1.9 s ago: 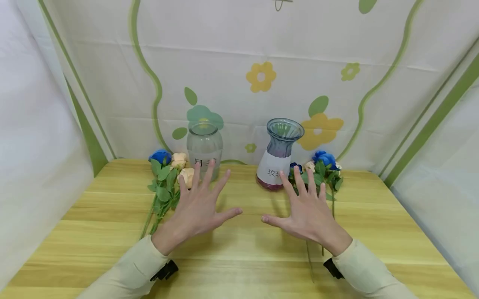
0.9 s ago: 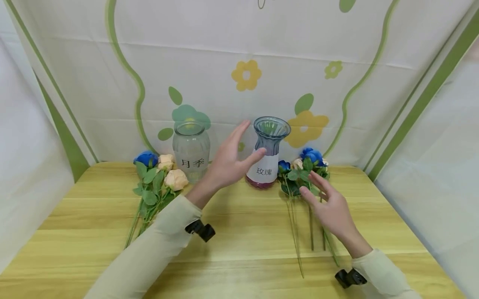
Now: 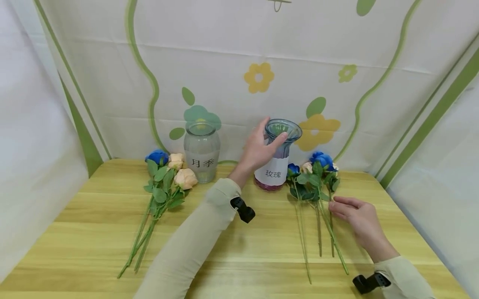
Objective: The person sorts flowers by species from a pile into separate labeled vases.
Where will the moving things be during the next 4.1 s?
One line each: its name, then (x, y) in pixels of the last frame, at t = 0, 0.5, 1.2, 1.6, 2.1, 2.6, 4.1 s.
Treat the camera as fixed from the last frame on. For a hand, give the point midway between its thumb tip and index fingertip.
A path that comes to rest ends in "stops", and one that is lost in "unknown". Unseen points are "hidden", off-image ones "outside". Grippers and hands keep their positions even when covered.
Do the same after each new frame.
blue rose with light green stem: (318, 184) (317, 186) (328, 178) (344, 168) (377, 158) (396, 150) (382, 121)
right hand: (334, 202) (326, 210) (330, 199) (345, 184) (363, 167) (369, 152) (331, 124)

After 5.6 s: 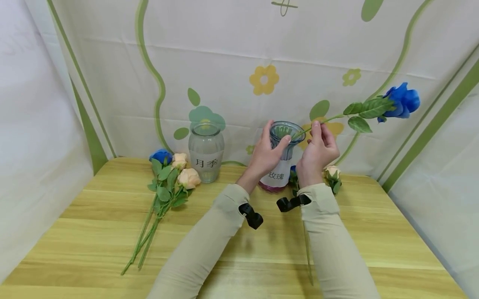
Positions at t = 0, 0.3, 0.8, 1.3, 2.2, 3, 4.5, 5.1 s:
blue rose with light green stem: (358, 112) (347, 111) (313, 121) stops
blue rose with dark leaves: (294, 179) (294, 179) (294, 179) (294, 179) (294, 179) (313, 182) (381, 180) (377, 165)
right hand: (320, 119) (308, 123) (309, 135) (313, 161) (305, 227) (310, 210) (353, 160) (337, 145)

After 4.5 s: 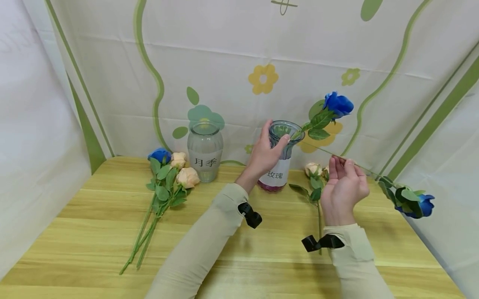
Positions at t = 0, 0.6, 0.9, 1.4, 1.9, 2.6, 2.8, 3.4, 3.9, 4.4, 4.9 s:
blue rose with dark leaves: (380, 179) (376, 165) (367, 159) (373, 140) (353, 116) (349, 121) (340, 117) (332, 125) stops
right hand: (351, 160) (336, 144) (324, 139) (324, 132) (307, 128) (311, 127) (307, 130) (307, 136) (307, 147) (292, 162) (288, 166)

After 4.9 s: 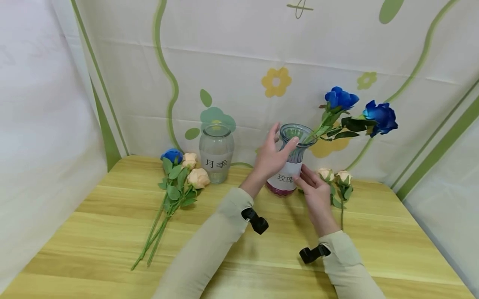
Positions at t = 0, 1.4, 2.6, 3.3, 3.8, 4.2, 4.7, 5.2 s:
blue rose with green leaves: (168, 182) (168, 182) (166, 183) (158, 166) (153, 142) (159, 134) (166, 125) (184, 123)
left hand: (288, 129) (167, 168) (159, 207) (165, 182) (170, 158) (181, 144) (200, 133) (223, 123)

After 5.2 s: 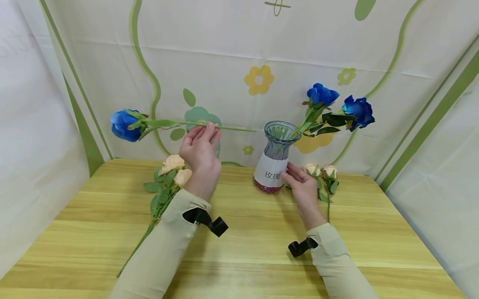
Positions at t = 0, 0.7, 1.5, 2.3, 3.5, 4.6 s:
blue rose with green leaves: (165, 124) (195, 106) (220, 98) (234, 91) (269, 114) (269, 113)
left hand: (206, 123) (236, 115) (255, 115) (261, 112) (266, 119) (193, 120)

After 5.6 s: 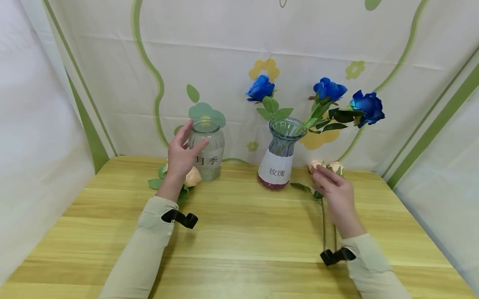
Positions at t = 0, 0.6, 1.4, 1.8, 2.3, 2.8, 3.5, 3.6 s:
peach rose: (336, 172) (336, 172) (330, 188) (329, 188) (338, 179) (356, 173) (332, 166) (324, 163)
right hand: (317, 169) (352, 199) (335, 207) (337, 206) (338, 194) (338, 180) (314, 161) (309, 157)

